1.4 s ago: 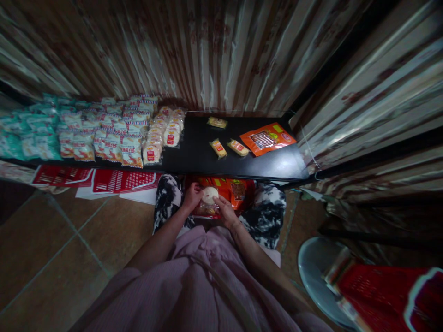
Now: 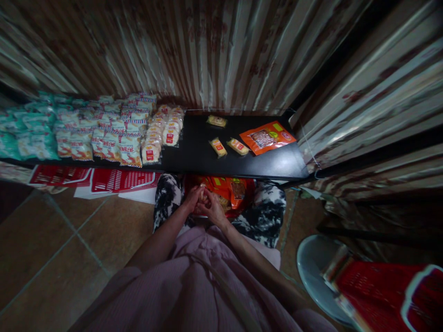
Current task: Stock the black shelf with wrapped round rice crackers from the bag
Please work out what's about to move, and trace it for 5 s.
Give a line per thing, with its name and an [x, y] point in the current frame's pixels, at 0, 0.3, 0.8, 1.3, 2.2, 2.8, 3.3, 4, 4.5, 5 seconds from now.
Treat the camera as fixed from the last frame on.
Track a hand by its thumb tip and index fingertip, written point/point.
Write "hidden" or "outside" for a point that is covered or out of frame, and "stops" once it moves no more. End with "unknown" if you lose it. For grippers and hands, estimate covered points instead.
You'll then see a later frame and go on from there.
wrapped round rice cracker with red label: [204, 196] [202, 192] [204, 195] [207, 201] [211, 200] [215, 196] [211, 199] [207, 198] [203, 190] [198, 184]
left hand: [204, 187]/[205, 190] [200, 185]/[204, 189] [203, 184]/[206, 190] [209, 197]/[209, 198] [206, 188]/[209, 193] [207, 191]/[207, 191] [206, 191]/[206, 193] [204, 188]/[203, 191] [198, 184]/[199, 188] [193, 181]/[194, 178]
right hand: [200, 204]/[202, 191] [203, 203]/[203, 193] [210, 200]/[210, 193] [209, 206]/[209, 189] [213, 199]/[218, 197] [217, 196]/[219, 196] [216, 198]/[216, 202] [211, 200]/[212, 200] [206, 191]/[209, 191] [202, 184]/[202, 184]

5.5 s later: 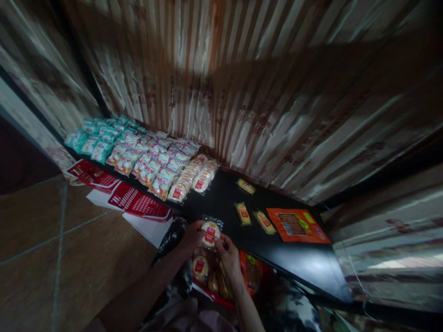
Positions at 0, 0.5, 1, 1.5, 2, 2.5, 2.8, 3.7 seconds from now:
wrapped round rice cracker with red label: [210, 234] [208, 216] [201, 206] [199, 197] [199, 191] stops
left hand: [205, 232]/[209, 225] [201, 214]/[204, 209] [193, 208]/[193, 200] [198, 206]/[196, 194] [198, 206]/[201, 193] stops
right hand: [216, 237]/[215, 235] [212, 222]/[212, 222] [205, 212]/[206, 213] [205, 202]/[205, 203] [205, 197]/[205, 198] [205, 195]/[206, 195] stops

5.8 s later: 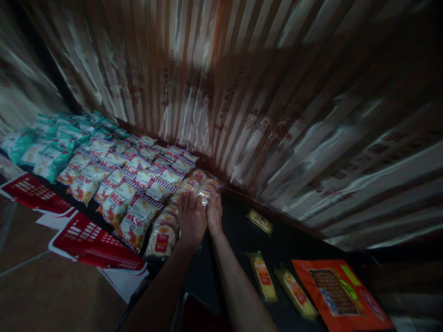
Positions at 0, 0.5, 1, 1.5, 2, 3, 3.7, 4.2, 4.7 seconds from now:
left hand: [203, 207]/[201, 197] [195, 208]/[194, 197] [197, 208]/[195, 199] [201, 236]/[206, 225] [162, 263]/[163, 245] [159, 252]/[165, 237] [172, 250]/[179, 238] [194, 242]/[199, 229] [197, 243]/[200, 225]

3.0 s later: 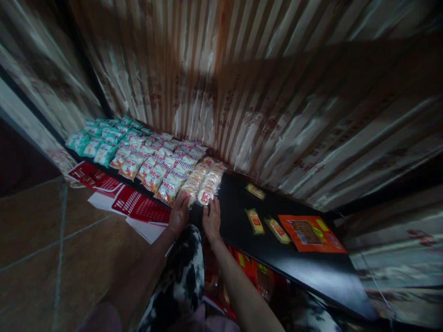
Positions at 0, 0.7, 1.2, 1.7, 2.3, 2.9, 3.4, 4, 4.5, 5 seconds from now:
left hand: [186, 207]/[190, 197] [196, 203]/[200, 197] [209, 200]/[213, 193] stops
right hand: [207, 207]/[209, 199] [215, 200]/[214, 196] [220, 194]/[217, 190] [226, 188]/[224, 185] [228, 180]/[224, 179] [228, 172]/[225, 171] [226, 170]/[223, 170] [222, 177]/[224, 173] [214, 179]/[215, 173] [200, 172]/[201, 169]

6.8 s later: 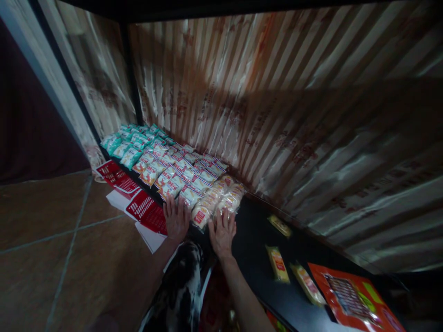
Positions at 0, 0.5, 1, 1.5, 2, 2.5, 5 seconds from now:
left hand: [188, 212]/[181, 197] [189, 208]/[183, 194] [190, 208]/[185, 195] [199, 217]/[200, 206] [206, 240]/[208, 225] [206, 239]/[208, 225] outside
right hand: [211, 222]/[217, 211] [213, 224]/[217, 213] [213, 225]/[217, 213] [219, 232]/[222, 221] [217, 234]/[220, 222] [219, 233]/[222, 221] outside/[262, 326]

